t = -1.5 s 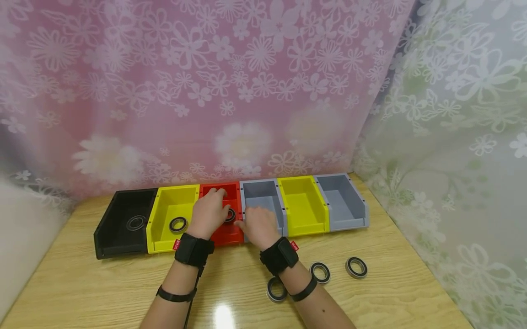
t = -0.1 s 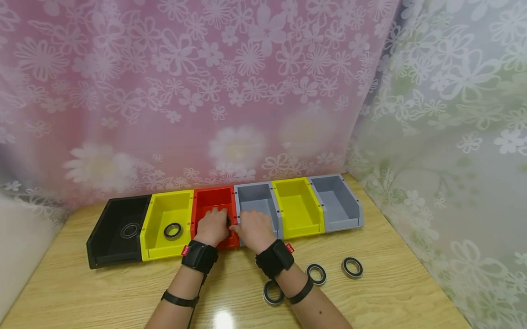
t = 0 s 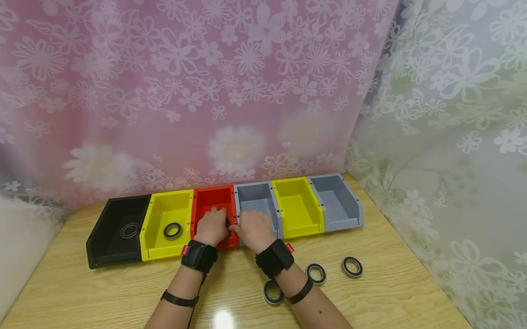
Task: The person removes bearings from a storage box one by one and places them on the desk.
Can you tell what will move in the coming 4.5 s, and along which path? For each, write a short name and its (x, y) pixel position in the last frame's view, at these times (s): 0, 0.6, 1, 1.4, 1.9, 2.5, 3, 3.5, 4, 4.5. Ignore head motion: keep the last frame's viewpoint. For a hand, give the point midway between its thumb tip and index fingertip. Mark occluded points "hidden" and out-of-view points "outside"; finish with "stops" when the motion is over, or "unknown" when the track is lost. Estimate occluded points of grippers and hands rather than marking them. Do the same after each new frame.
black and silver ring bearing: (226, 222) (225, 223) (224, 221) (222, 215) (208, 201) (213, 210) (225, 215) (231, 250) (239, 280) (246, 293)
left hand: (232, 224) (230, 228) (229, 226) (228, 218) (214, 205) (221, 212) (232, 219) (238, 252) (246, 283) (251, 296)

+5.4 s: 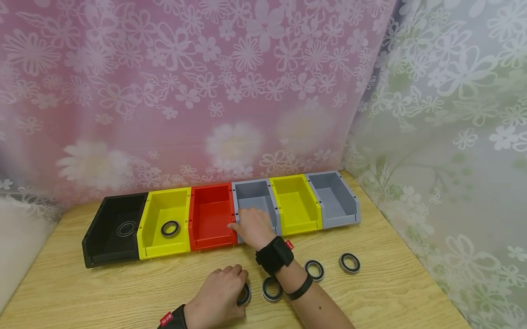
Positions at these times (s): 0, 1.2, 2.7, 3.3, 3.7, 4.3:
left hand: (247, 296) (249, 298) (200, 201) (157, 188) (144, 191) (150, 196)
right hand: (239, 227) (239, 226) (239, 226) (235, 211) (211, 219) (189, 226)

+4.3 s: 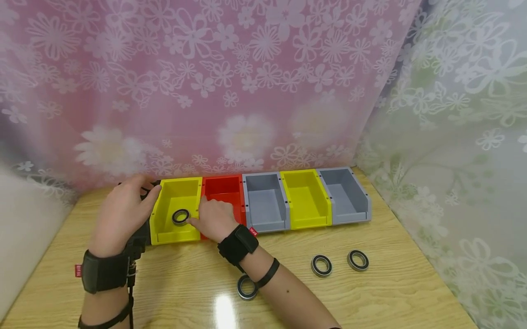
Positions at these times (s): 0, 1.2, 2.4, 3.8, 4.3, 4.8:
black and silver ring bearing: (181, 217) (181, 217) (185, 213) (184, 212) (172, 204) (174, 203)
left hand: (164, 185) (179, 195) (193, 219) (191, 216) (181, 207) (182, 204)

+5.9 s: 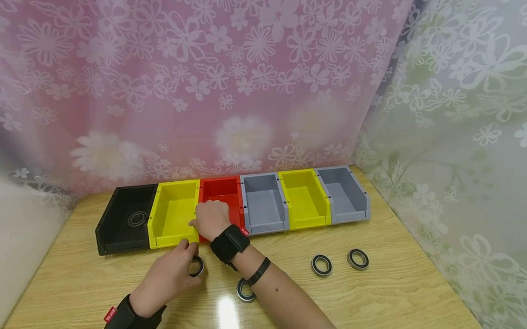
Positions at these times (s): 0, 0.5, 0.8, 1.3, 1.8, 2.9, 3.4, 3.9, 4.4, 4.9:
black and silver ring bearing: (194, 267) (197, 276) (198, 278) (198, 276) (197, 277) (197, 277) (196, 279) (195, 278) stops
left hand: (203, 269) (205, 279) (205, 280) (204, 279) (204, 278) (203, 279) (203, 280) (202, 278) (196, 246) (166, 204)

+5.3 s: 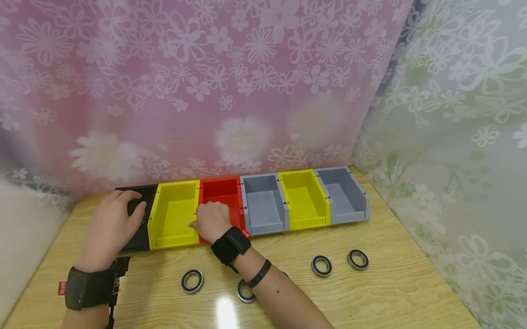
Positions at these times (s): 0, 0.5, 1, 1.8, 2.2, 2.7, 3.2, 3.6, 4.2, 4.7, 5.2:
left hand: (147, 202) (125, 203) (123, 204) (130, 207) (135, 208) (135, 214) (144, 219) (143, 225) (139, 223) (140, 225) (140, 228)
right hand: (200, 224) (201, 215) (181, 219) (160, 239) (153, 237) stops

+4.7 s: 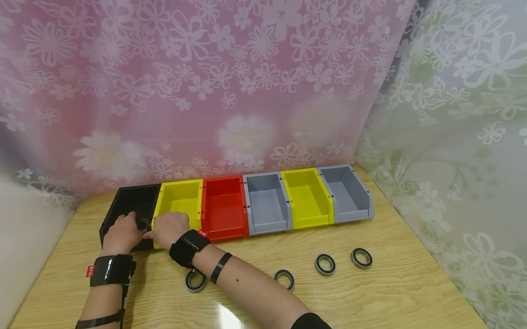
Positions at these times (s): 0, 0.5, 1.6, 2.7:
black and silver ring bearing: (142, 224) (140, 223) (123, 236) (146, 278)
left hand: (144, 224) (144, 227) (131, 235) (154, 280)

